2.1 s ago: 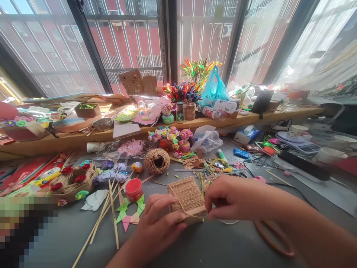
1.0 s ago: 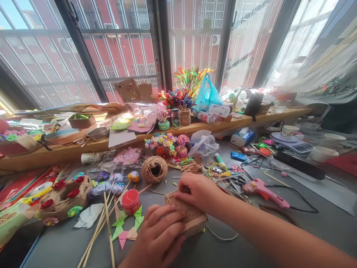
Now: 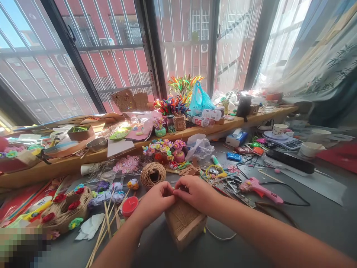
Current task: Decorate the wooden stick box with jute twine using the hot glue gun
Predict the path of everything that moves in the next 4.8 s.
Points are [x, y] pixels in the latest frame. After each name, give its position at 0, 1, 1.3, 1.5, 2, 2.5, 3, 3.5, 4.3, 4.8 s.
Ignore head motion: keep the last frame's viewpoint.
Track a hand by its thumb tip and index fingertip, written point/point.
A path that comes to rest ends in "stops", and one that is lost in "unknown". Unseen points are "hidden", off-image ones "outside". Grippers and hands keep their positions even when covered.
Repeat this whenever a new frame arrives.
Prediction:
pink hot glue gun: [260, 189] [260, 189] [260, 189] [260, 189] [260, 189] [260, 189] [260, 188] [237, 211] [204, 213] [206, 212]
loose strand of jute twine: [177, 205] [180, 213] [180, 212] [180, 213] [175, 218] [180, 212] [180, 217] stops
left hand: [179, 197]/[173, 198] [181, 196]/[175, 198] [181, 197]/[176, 198] [182, 198]/[176, 199] [166, 205]/[167, 209] [186, 210]/[189, 205] [180, 208]/[179, 207] [174, 209]/[176, 207] stops
right hand: [177, 193]/[177, 193] [194, 229]/[183, 226] [195, 231]/[182, 227] [194, 231]/[182, 232] [212, 208]/[202, 206] [253, 197]/[247, 187] [268, 195]/[264, 184] [236, 219]/[223, 214] [209, 221]/[200, 216] [210, 221]/[199, 215]

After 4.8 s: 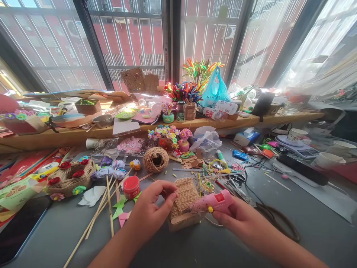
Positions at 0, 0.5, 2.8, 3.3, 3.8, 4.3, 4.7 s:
twine-wrapped wooden stick box: [185, 203] [185, 203] [185, 203] [183, 200] [184, 196] [182, 196] [182, 195]
pink hot glue gun: [215, 203] [218, 202] hidden [265, 191] stops
loose strand of jute twine: [176, 203] [177, 203] [179, 203] [179, 205] [179, 192] stops
left hand: [172, 194]/[175, 193] [174, 194]/[177, 193] [176, 195]/[176, 191] [175, 196]/[175, 192] [173, 199]/[174, 194] [174, 220]/[182, 218] [174, 220]/[182, 219]

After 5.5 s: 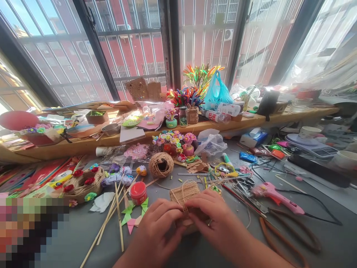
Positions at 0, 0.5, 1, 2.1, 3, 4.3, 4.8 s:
twine-wrapped wooden stick box: [185, 199] [185, 199] [186, 198] [188, 201] [189, 205] [190, 210] [188, 210]
loose strand of jute twine: [183, 194] [184, 195] [183, 194] [185, 198] [185, 201] stops
left hand: [180, 223]/[187, 220] [180, 225]/[189, 226] [180, 224]/[189, 224] [181, 224]/[188, 224] [183, 186]/[186, 188] [188, 185]/[185, 187] [188, 185]/[185, 189]
right hand: [192, 212]/[184, 211] [193, 211]/[186, 211] [191, 213]/[186, 212] [202, 232]/[187, 231] [195, 240]/[188, 235] unknown

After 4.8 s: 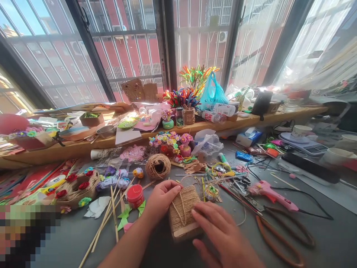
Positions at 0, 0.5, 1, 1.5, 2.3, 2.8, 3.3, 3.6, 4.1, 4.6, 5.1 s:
twine-wrapped wooden stick box: [185, 213] [183, 213] [183, 213] [183, 213] [183, 214] [188, 221] [185, 219] [185, 216] [185, 216] [188, 217] [187, 218]
loose strand of jute twine: [182, 206] [181, 206] [182, 206] [181, 205] [181, 203] [181, 199] [184, 199] [186, 198] [184, 202] [190, 211] [190, 212]
left hand: [185, 187]/[182, 191] [185, 188]/[181, 192] [185, 189]/[181, 193] [185, 188]/[181, 192] [185, 198]/[182, 185] [187, 198]/[183, 188] [186, 195]/[181, 188] [186, 195]/[180, 191] [186, 196]/[180, 193] stops
right hand: [203, 231]/[194, 212] [196, 232]/[184, 222] [197, 237]/[184, 229] [198, 236]/[184, 225] [187, 236]/[181, 211] [186, 186]/[180, 185] [194, 206]/[190, 212] [200, 213]/[190, 213] [201, 220]/[191, 224] [209, 230]/[200, 235] [207, 228]/[200, 237]

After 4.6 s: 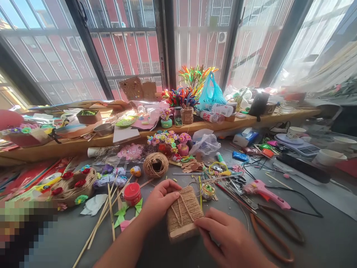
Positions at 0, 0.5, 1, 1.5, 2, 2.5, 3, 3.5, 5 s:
pink hot glue gun: [265, 193] [265, 193] [265, 193] [265, 193] [265, 193] [260, 191] [276, 185] [210, 189] [211, 194]
loose strand of jute twine: [187, 208] [187, 210] [187, 209] [187, 209] [190, 209] [191, 210] [181, 219] [187, 240] [187, 234]
left hand: [184, 195]/[179, 192] [184, 196]/[180, 193] [183, 196]/[180, 193] [181, 197]/[178, 193] [184, 195]/[179, 194] [179, 196]/[180, 194] [174, 206]/[179, 210] [171, 232]/[176, 230] [173, 227]/[177, 229]
right hand: [205, 227]/[196, 232] [203, 225]/[195, 234] [204, 231]/[194, 228] [204, 230]/[194, 229] [205, 230]/[199, 219] [268, 194]/[265, 184] [271, 194]/[265, 187] [206, 198]/[203, 195] [207, 203]/[203, 201]

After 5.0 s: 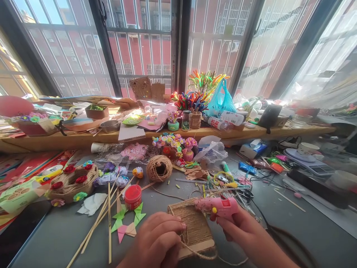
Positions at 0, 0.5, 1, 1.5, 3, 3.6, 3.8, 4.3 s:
twine-wrapped wooden stick box: [192, 227] [193, 229] [193, 229] [188, 232] [190, 238] stops
pink hot glue gun: [219, 207] [272, 194] [277, 200] [283, 208] stops
loose strand of jute twine: [193, 252] [197, 233] [183, 227] [182, 200] [186, 217] [188, 213] stops
left hand: [177, 241]/[182, 244] [173, 221]/[178, 225] [184, 205]/[187, 209] [179, 198]/[180, 196] [187, 210]/[188, 210] [190, 209]/[189, 210] stops
right hand: [214, 217]/[209, 213] [265, 198]/[263, 206] unknown

